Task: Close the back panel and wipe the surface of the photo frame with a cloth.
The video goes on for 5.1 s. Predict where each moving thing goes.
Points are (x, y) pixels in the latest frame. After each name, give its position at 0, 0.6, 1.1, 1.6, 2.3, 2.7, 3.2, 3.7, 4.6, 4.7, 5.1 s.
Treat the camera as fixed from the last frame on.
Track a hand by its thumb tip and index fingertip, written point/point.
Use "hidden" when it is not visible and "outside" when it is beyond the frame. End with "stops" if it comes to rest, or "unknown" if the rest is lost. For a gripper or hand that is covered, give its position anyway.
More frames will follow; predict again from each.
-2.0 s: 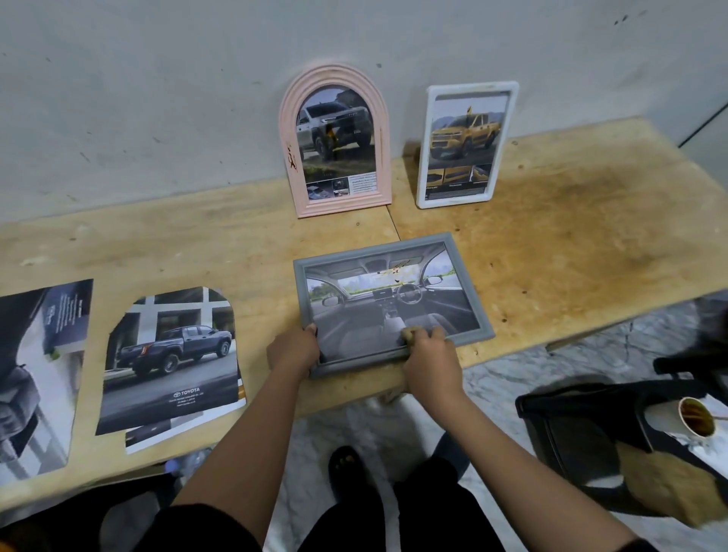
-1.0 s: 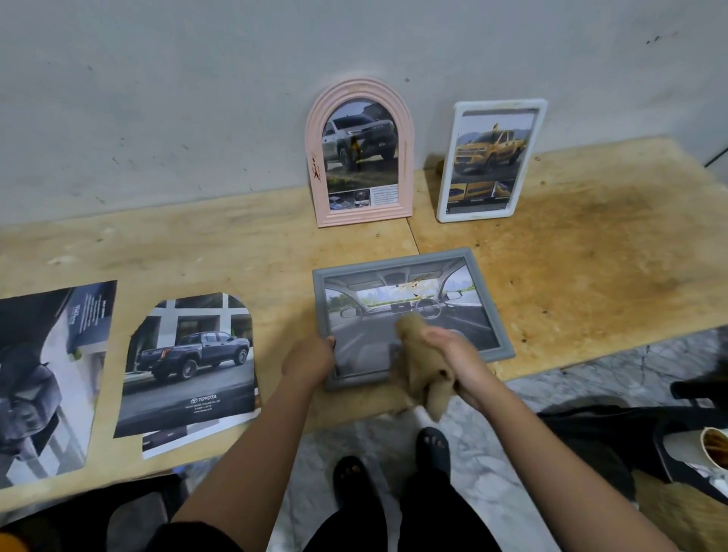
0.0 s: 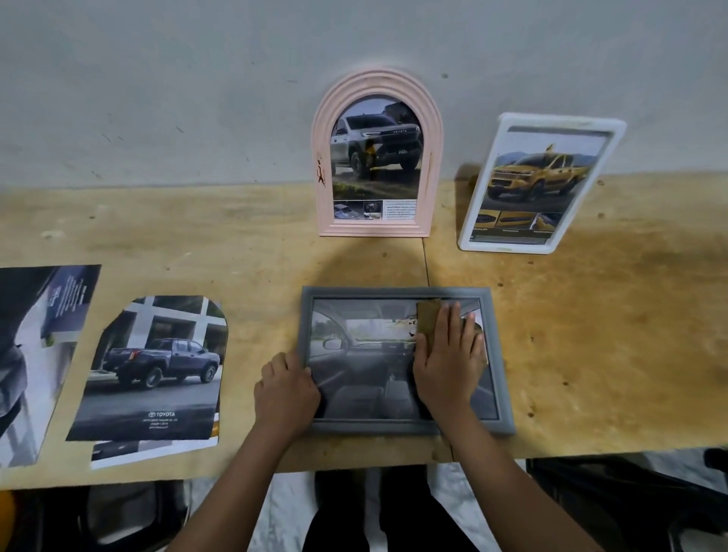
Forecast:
brown cloth: (431, 320) (427, 332) (373, 347) (441, 347) (456, 327) (428, 328) (379, 328) (365, 358) (495, 354) (537, 316) (560, 352)
left hand: (304, 364)/(294, 358) (311, 386)/(297, 377) (312, 366)/(295, 362) (310, 360)/(296, 358) (311, 361)/(298, 362) (313, 379)/(299, 379) (311, 360)/(297, 361) (310, 360)/(298, 358) (311, 360)/(296, 359) (310, 361)/(296, 359) (310, 374)/(294, 374)
right hand: (423, 334)/(446, 312) (400, 322)/(412, 302) (345, 362)/(332, 341) (440, 330)/(432, 314) (424, 317)/(460, 300) (399, 315)/(419, 302) (347, 336)/(354, 313) (350, 386)/(336, 365) (492, 337)/(488, 354) (545, 311)/(533, 320) (523, 372)/(535, 336)

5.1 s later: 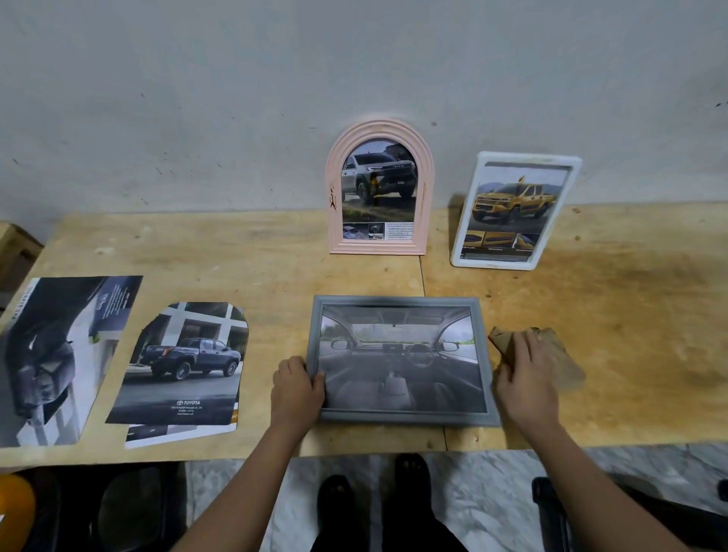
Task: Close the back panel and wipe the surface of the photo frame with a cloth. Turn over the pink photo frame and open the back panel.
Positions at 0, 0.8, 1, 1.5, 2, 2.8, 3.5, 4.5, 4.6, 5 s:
grey rectangular photo frame: (400, 360) (379, 322) (335, 286) (210, 226) (204, 197) (225, 194) (219, 192) stops
pink arched photo frame: (380, 189) (380, 189) (380, 189) (380, 189) (380, 189) (380, 189) (377, 188) (384, 275) (378, 287) (363, 320)
brown arched back panel: hidden hidden hidden hidden hidden hidden hidden (389, 265) (381, 282) (364, 319)
left hand: (319, 371)/(305, 370) (284, 339)/(286, 358) (233, 319)/(235, 324) (109, 255)/(111, 252) (125, 215)/(130, 218) (150, 208)/(155, 212) (307, 161)/(311, 160) (328, 222)/(347, 225) (325, 228)/(345, 233) (319, 265)/(332, 273)
right hand: (508, 371)/(518, 339) (462, 317)/(469, 309) (424, 283)/(432, 267) (300, 230)/(306, 212) (280, 206)/(286, 188) (299, 205)/(312, 186) (408, 254)/(420, 243) (459, 323)/(453, 294) (451, 335)/(445, 308) (426, 356)/(423, 341)

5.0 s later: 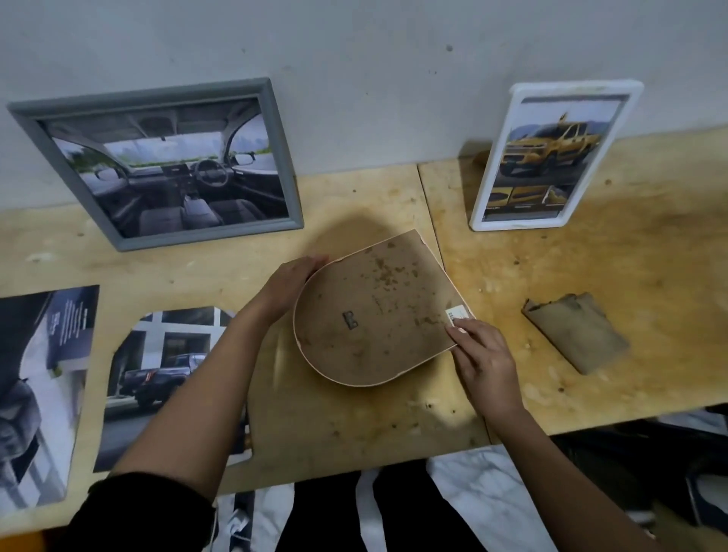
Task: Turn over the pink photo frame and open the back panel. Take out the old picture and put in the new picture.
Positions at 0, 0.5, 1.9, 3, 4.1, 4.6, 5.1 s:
pink arched photo frame: (381, 312) (382, 322) (392, 325) (381, 326) (386, 318) stops
brown arched back panel: (381, 310) (382, 322) (388, 334) (497, 264) (654, 287) stops
left hand: (320, 251)/(336, 258) (319, 290)/(319, 279) (334, 384)/(312, 378) (341, 381)/(306, 361) stops
right hand: (457, 343)/(451, 326) (442, 344)/(432, 335) (307, 358)/(290, 343) (603, 251)/(604, 256) (630, 330)/(653, 350) (453, 322)/(447, 311) (434, 312)/(446, 304)

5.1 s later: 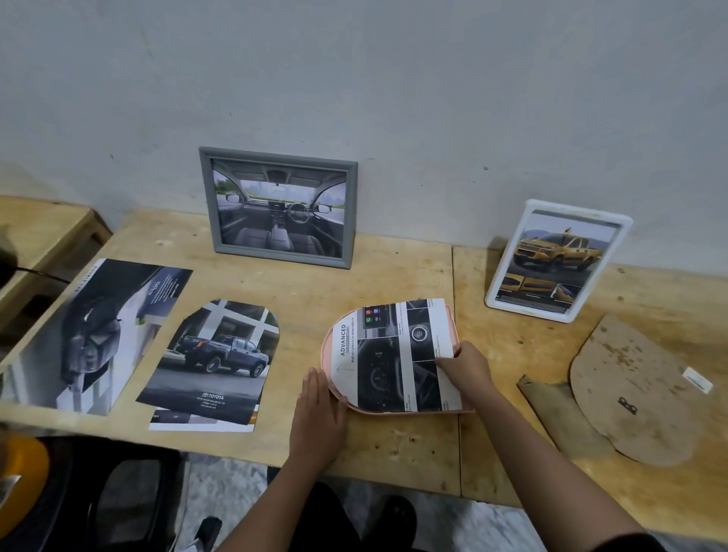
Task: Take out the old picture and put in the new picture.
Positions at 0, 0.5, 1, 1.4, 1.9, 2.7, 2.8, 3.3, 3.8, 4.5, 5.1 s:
pink arched photo frame: (392, 359) (395, 376) (392, 358) stops
arched silver truck picture with dashboard print on reverse: (396, 355) (400, 322) (263, 260) (138, 303) (104, 337) (99, 332) stops
arched dark Toyota pickup picture: (216, 361) (216, 361) (216, 361) (216, 361) (216, 361) (218, 359) (216, 361) (201, 292) (366, 309) (397, 356) (397, 353)
left hand: (343, 392)/(318, 365) (328, 384)/(332, 377) (220, 329)/(205, 303) (57, 345)/(60, 333) (22, 360)/(33, 344) (194, 373)/(194, 334) (195, 378)/(192, 336) (177, 254)/(203, 266) (317, 296)/(334, 297) (376, 380)/(361, 343) (399, 370)/(384, 344)
right hand: (435, 357)/(448, 355) (447, 335)/(447, 326) (272, 305)/(274, 283) (157, 338)/(171, 309) (111, 372)/(101, 342) (257, 355)/(277, 344) (253, 353)/(270, 344) (195, 278)/(188, 265) (360, 350)/(349, 341) (402, 394)/(397, 369) (427, 392)/(420, 376)

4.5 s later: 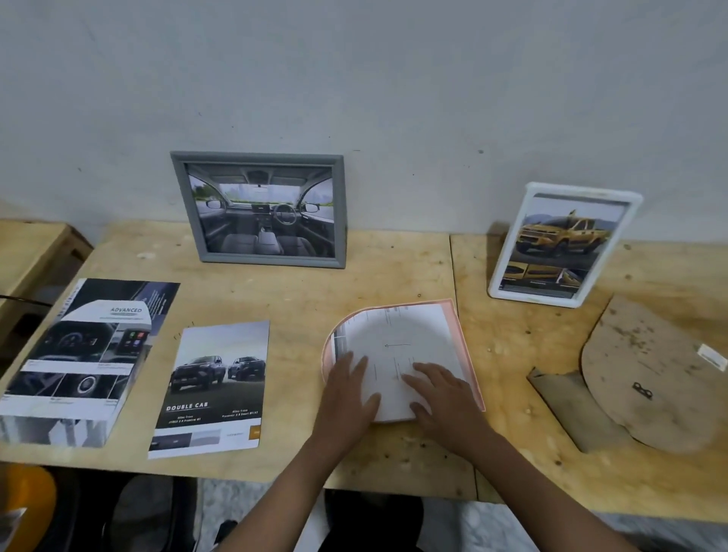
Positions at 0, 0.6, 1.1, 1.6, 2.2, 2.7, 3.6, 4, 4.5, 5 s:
brown arched back panel: (654, 373) (654, 373) (654, 373) (687, 362) (590, 358) (426, 377) (398, 362) stops
left hand: (380, 387)/(362, 348) (404, 374)/(386, 346) (574, 351)/(553, 339) (664, 361)/(647, 327) (544, 328)/(529, 322) (374, 393)/(362, 384) (345, 385)/(327, 358) (336, 385)/(328, 370) (365, 382)/(364, 345) (380, 407)/(375, 337)
right hand: (409, 399)/(402, 372) (435, 394)/(426, 378) (711, 409)/(709, 406) (702, 426)/(697, 422) (702, 418)/(652, 387) (499, 365)/(489, 372) (457, 396)/(470, 371) (441, 404)/(466, 366) (439, 386)/(438, 349) (418, 371)/(413, 333)

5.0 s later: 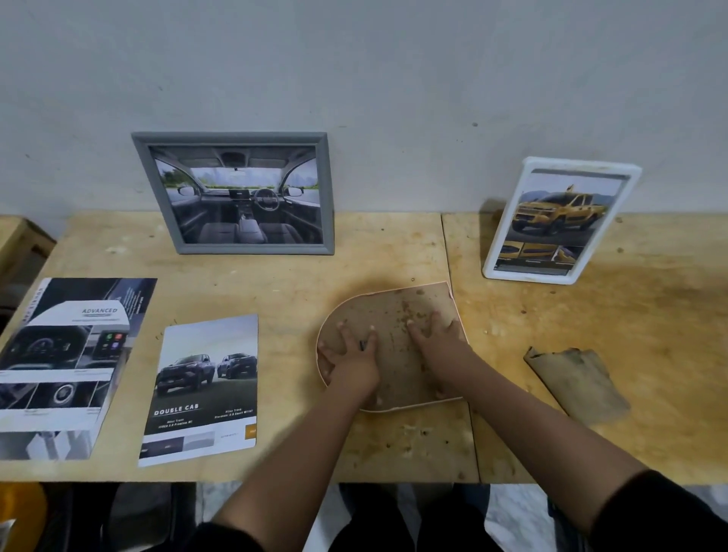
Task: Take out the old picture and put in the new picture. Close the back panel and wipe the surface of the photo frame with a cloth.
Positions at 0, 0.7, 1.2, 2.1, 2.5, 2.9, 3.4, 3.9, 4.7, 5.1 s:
brown cloth: (578, 384) (578, 384) (578, 384) (578, 384) (578, 384) (578, 384) (578, 384) (576, 377) (503, 328) (485, 282)
pink arched photo frame: (392, 347) (392, 347) (392, 347) (395, 351) (398, 313) (438, 318) (418, 353) stops
brown arched back panel: (392, 347) (394, 348) (393, 348) (395, 351) (398, 313) hidden hidden hidden hidden hidden
arched dark Toyota pickup picture: hidden hidden hidden hidden hidden (434, 314) (417, 350) stops
left hand: (379, 397)/(370, 326) (376, 394)/(373, 313) (379, 396)/(363, 326) (323, 372)/(323, 372) (327, 340)/(316, 330) (330, 324)/(339, 306) (348, 362)/(352, 353) (344, 361)/(347, 346) (353, 366)/(351, 346) (352, 371)/(340, 351)
right hand: (415, 358)/(408, 319) (431, 375)/(406, 305) (441, 374)/(416, 323) (449, 361)/(465, 347) (461, 321)/(475, 309) (530, 308)/(504, 302) (496, 370)/(487, 356) (544, 386)/(569, 365) (524, 306)/(496, 307) (489, 291)/(490, 267)

